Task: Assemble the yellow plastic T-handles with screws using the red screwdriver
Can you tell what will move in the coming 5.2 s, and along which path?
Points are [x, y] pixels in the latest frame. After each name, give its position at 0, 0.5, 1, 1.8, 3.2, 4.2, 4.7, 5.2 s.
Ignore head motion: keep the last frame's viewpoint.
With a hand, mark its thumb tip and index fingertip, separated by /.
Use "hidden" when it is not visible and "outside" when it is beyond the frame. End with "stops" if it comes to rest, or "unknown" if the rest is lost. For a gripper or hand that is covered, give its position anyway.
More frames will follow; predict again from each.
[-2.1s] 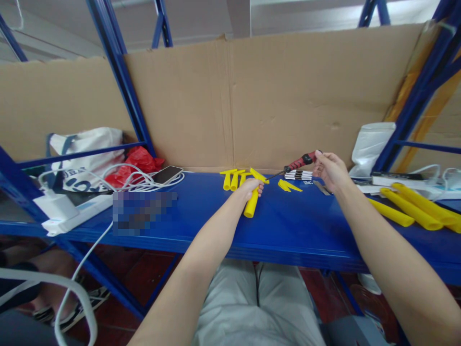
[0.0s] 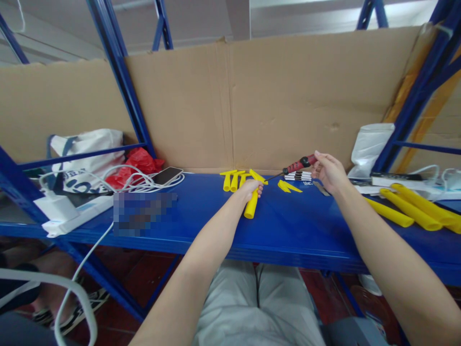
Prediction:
red and black screwdriver: [297, 165] [297, 164] [298, 166] [297, 167] [297, 165] [285, 183] [278, 194] [282, 195]
yellow plastic T-handle: [254, 197] [254, 197] [254, 197] [254, 197] [254, 197] [255, 197] [256, 198] [267, 199]
left hand: [263, 184]/[262, 183] [263, 185]/[262, 183] [263, 184]/[262, 183] [263, 184]/[262, 183] [264, 185]/[263, 184] [265, 183]/[263, 182] [268, 184]/[266, 184] [278, 191]/[276, 178]
right hand: [314, 150]/[317, 158] [312, 151]/[314, 158] [314, 150]/[314, 158] [311, 152]/[317, 161] [312, 152]/[317, 158] [291, 176]/[297, 179] [288, 193]/[291, 192] [287, 191]/[293, 196]

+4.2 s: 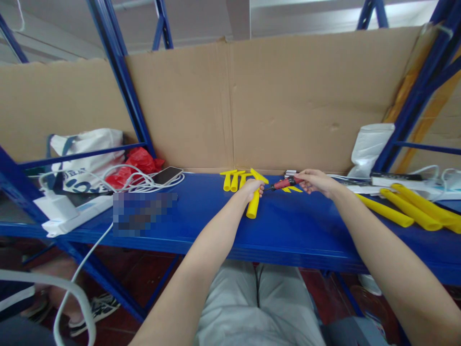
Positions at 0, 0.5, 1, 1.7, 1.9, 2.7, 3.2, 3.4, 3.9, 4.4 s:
red and black screwdriver: [285, 183] [278, 194] stops
yellow plastic T-handle: [255, 197] [256, 198] [267, 199] [264, 197] [264, 197] [267, 193] stops
left hand: [265, 183]/[263, 182] [268, 184]/[266, 184] [278, 191]/[276, 178] [275, 186]/[275, 175] [275, 186]/[275, 175] [273, 189]/[280, 182] stops
right hand: [292, 175]/[297, 179] [288, 193]/[291, 192] [287, 191]/[293, 196] [302, 185]/[299, 186] [307, 187]/[303, 180] [307, 186]/[303, 183] [306, 185]/[304, 184] [306, 185]/[303, 185] [305, 190]/[303, 192] [303, 189]/[301, 192]

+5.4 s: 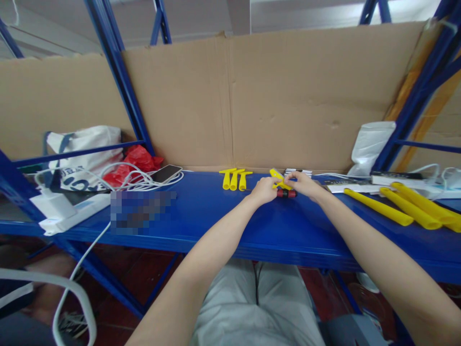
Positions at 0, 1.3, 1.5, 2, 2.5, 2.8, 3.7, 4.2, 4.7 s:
yellow plastic T-handle: [272, 184] [272, 184] [272, 182] [263, 186] [259, 192] [259, 192] [259, 192] [271, 194] [273, 196]
left hand: [275, 189]/[282, 181] [273, 189]/[281, 176] [271, 187]/[281, 174] [268, 182]/[273, 165] [265, 183]/[261, 169] [266, 182]/[262, 169] [265, 183]/[263, 170] [281, 185]/[278, 170] [285, 188]/[282, 172]
right hand: [285, 181]/[285, 182] [286, 175]/[286, 180] [287, 171]/[287, 177] [303, 173]/[299, 174] [312, 184]/[309, 179] [313, 183]/[312, 180] [315, 185]/[314, 185] [299, 174]/[296, 176] [288, 173]/[287, 175]

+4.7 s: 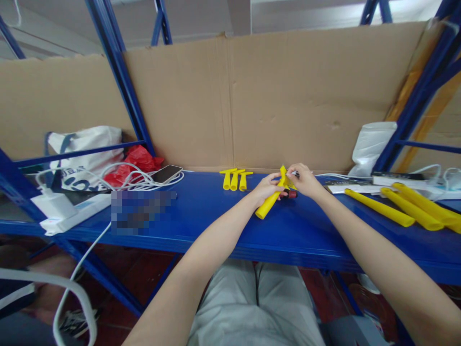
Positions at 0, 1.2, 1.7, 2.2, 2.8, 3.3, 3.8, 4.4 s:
red and black screwdriver: [283, 194] [283, 194] [279, 193] [284, 182] [304, 165] [304, 162] [305, 162] [299, 163]
yellow plastic T-handle: [273, 196] [273, 194] [264, 191] [262, 191] [262, 195] stops
left hand: [286, 188]/[283, 173] [285, 185]/[284, 169] [269, 181]/[264, 170] [265, 182]/[263, 172] [268, 187]/[268, 178] [269, 190]/[272, 182] [269, 190]/[272, 181] [267, 188]/[268, 179]
right hand: [289, 174]/[288, 175] [285, 172]/[286, 168] [283, 195]/[285, 194] [291, 177]/[297, 180] [316, 148]/[321, 156] [320, 146]/[323, 154] [320, 150]/[319, 151] [313, 150]/[313, 153]

